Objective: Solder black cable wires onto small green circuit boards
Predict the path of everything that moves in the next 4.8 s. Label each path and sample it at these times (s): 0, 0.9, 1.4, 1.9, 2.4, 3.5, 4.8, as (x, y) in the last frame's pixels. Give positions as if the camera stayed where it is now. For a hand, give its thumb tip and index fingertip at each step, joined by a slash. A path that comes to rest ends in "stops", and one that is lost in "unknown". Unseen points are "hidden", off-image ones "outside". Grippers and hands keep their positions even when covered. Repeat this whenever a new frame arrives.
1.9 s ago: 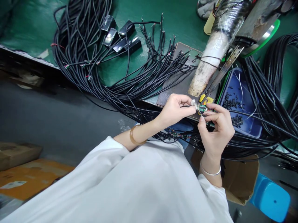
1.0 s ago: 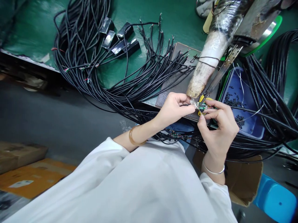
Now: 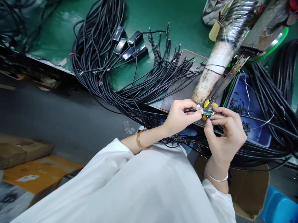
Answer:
small green circuit board with black lead: (209, 113) (207, 114) (208, 113) (208, 113) (207, 114) (206, 114) (202, 141)
black cable with rectangular module: (190, 111) (190, 111) (190, 110) (191, 111) (189, 112) (189, 111) (184, 139)
black cable with rectangular module: (136, 39) (136, 39) (136, 39) (136, 39) (136, 39) (136, 39) (103, 66)
left hand: (201, 112)/(199, 116) (199, 115)/(197, 117) (199, 113)/(199, 116) (201, 112)/(198, 117) (199, 114)/(196, 118) (199, 115)/(200, 117) (104, 69)/(105, 70)
right hand: (207, 121)/(210, 124) (206, 119)/(208, 125) (206, 119)/(208, 124) (208, 120)/(209, 124) (206, 121)/(207, 126) (205, 120)/(207, 125) (205, 143)/(208, 142)

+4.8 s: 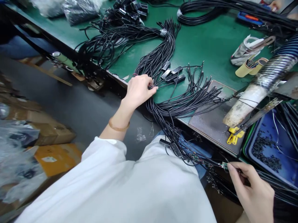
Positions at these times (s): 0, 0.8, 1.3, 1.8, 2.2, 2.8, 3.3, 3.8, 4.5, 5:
small green circuit board with black lead: (225, 166) (226, 162) (233, 156) (230, 149) (229, 148) (232, 149) (231, 149) (232, 142) (236, 139) (234, 140)
black cable with rectangular module: (205, 159) (205, 158) (215, 151) (214, 143) (212, 141) (213, 141) (212, 140) (215, 136) (217, 133) (215, 133)
black cable with rectangular module: (152, 85) (180, 88) (213, 141) (214, 141) (213, 140) (213, 139) (212, 139) (215, 135) (217, 132) (215, 132)
left hand: (153, 88)/(153, 88) (188, 100)/(183, 88) (224, 149)/(223, 151) (229, 149)/(221, 152) (226, 147)/(220, 150) (227, 146)/(214, 149) (226, 146)/(217, 147) (228, 141)/(223, 143) (230, 136)/(227, 139) (228, 137)/(223, 141)
right hand: (229, 169)/(231, 168) (229, 161)/(232, 162) (238, 153)/(240, 156) (234, 145)/(236, 147) (231, 144)/(232, 146) (225, 156)/(228, 147) (255, 176)/(275, 175) (230, 149)/(234, 152) (233, 147)/(235, 148) (233, 147)/(234, 150)

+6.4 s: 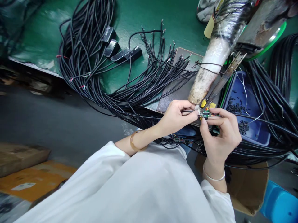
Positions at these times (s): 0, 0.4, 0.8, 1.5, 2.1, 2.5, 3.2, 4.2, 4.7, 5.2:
small green circuit board with black lead: (205, 115) (203, 116) (205, 116) (205, 116) (204, 121) (207, 132) (206, 148) (207, 123) stops
black cable with rectangular module: (187, 111) (185, 113) (187, 113) (187, 112) (185, 117) (185, 129) (186, 146) (189, 123) stops
black cable with rectangular module: (187, 110) (185, 111) (187, 112) (187, 111) (185, 116) (185, 127) (186, 145) (189, 122) stops
left hand: (200, 113)/(197, 117) (199, 115)/(198, 118) (199, 115)/(199, 117) (201, 113)/(198, 119) (199, 117)/(196, 122) (199, 135)/(192, 138) (192, 152)/(193, 156) (199, 125)/(192, 130) stops
right hand: (203, 120)/(206, 124) (202, 123)/(205, 127) (202, 122)/(204, 125) (203, 124)/(206, 127) (201, 128)/(204, 131) (206, 123)/(213, 125) (211, 127)/(209, 128) unknown

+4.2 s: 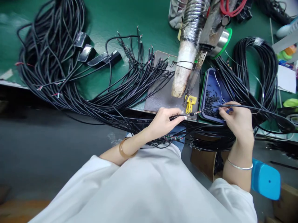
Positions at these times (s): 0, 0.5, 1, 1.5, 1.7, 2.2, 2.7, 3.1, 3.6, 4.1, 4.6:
small green circuit board with black lead: (191, 114) (191, 115) (191, 115) (189, 115) (189, 115) (189, 114) (189, 120) (188, 112) (189, 107) stops
black cable with rectangular module: (176, 116) (175, 116) (174, 116) (175, 117) (175, 117) (175, 117) (173, 121) (173, 114) (173, 107) (173, 106) (172, 112)
black cable with rectangular module: (176, 116) (175, 115) (174, 115) (175, 115) (175, 115) (175, 116) (173, 120) (172, 114) (173, 107) (173, 106) (171, 110)
left hand: (185, 117)/(180, 122) (185, 116)/(181, 120) (185, 117)/(181, 121) (184, 117)/(179, 125) (184, 117)/(179, 125) (184, 118)/(178, 124) (185, 121)/(177, 128) (183, 114)/(173, 119) (183, 106)/(180, 112) (184, 106)/(175, 112) (183, 114)/(177, 113)

